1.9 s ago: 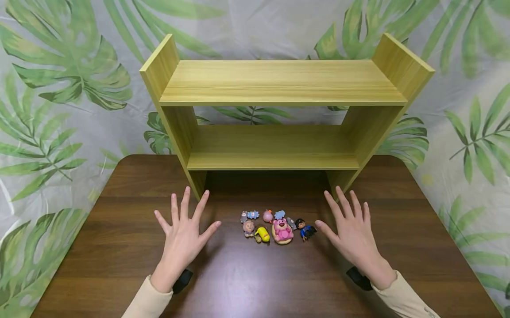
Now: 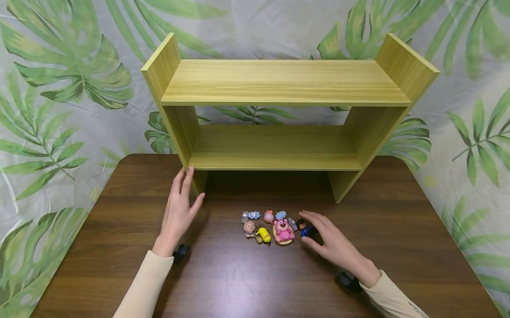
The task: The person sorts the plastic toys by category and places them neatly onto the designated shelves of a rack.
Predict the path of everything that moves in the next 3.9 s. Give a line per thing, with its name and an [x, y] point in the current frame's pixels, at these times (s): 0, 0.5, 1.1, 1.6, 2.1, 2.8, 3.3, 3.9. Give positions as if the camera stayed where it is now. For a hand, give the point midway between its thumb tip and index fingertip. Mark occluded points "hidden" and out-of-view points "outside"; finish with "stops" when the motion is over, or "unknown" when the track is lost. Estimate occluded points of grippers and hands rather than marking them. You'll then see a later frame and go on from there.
blue-shirted toy figure with black hair: [305, 230] [305, 230] [305, 230] [306, 231] [303, 227] [301, 226] [303, 225] [303, 219]

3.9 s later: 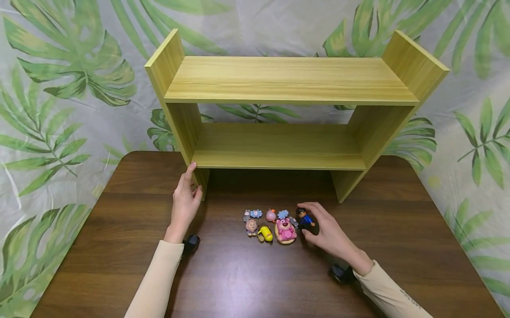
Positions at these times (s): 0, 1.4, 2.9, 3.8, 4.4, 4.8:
blue-shirted toy figure with black hair: [306, 219] [290, 200] [267, 179] [245, 165] [236, 154] [231, 152]
right hand: [302, 217] [291, 199] [269, 178] [247, 165] [237, 153] [233, 150]

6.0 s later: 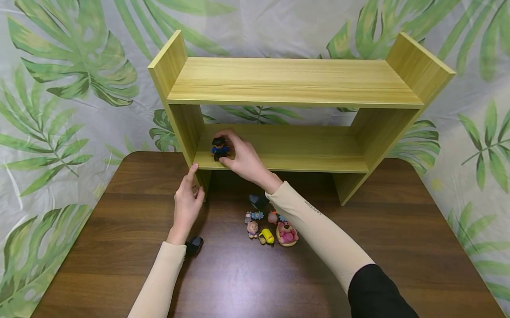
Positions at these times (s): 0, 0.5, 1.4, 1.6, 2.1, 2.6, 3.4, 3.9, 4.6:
right hand: [222, 147] [222, 147] [256, 154] [262, 160] [271, 176] [266, 204] [259, 224] [256, 227] [254, 229]

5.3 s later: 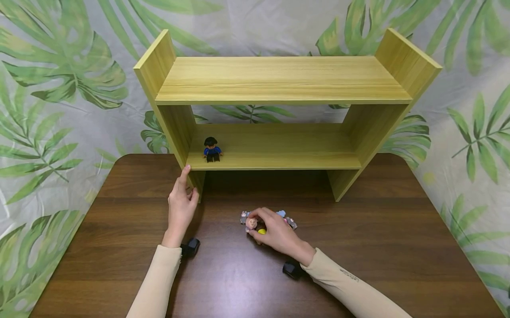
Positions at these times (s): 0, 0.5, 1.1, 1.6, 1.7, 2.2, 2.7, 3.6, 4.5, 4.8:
small pale pink sheep figurine: [251, 223] [256, 216] [258, 208] [258, 199] [258, 197] [256, 189] [255, 180] [251, 163] [243, 152] [241, 152]
right hand: [252, 224] [257, 218] [259, 208] [260, 200] [260, 197] [258, 190] [257, 180] [253, 162] [245, 151] [243, 150]

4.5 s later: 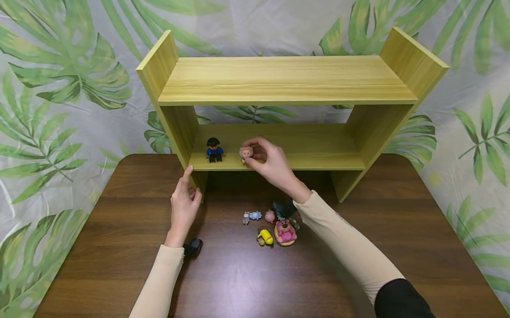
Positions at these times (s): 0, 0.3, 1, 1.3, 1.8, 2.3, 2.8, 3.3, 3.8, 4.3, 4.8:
right hand: [247, 152] [245, 150] [243, 151] [244, 150] [250, 151] [264, 155] [274, 164] [280, 176] [285, 188] [288, 204] [288, 218]

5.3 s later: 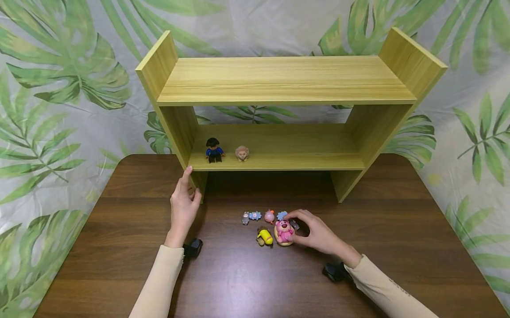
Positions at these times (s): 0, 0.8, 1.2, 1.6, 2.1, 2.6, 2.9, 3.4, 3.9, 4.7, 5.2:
pink bear toy on a tan base: [284, 232] [285, 232] [284, 228] [286, 223] [286, 214] [287, 208] [288, 203] [287, 197] [287, 190] [285, 175] [281, 165]
right hand: [288, 228] [286, 230] [286, 228] [287, 223] [287, 213] [288, 207] [289, 203] [289, 195] [290, 189] [288, 173] [284, 164]

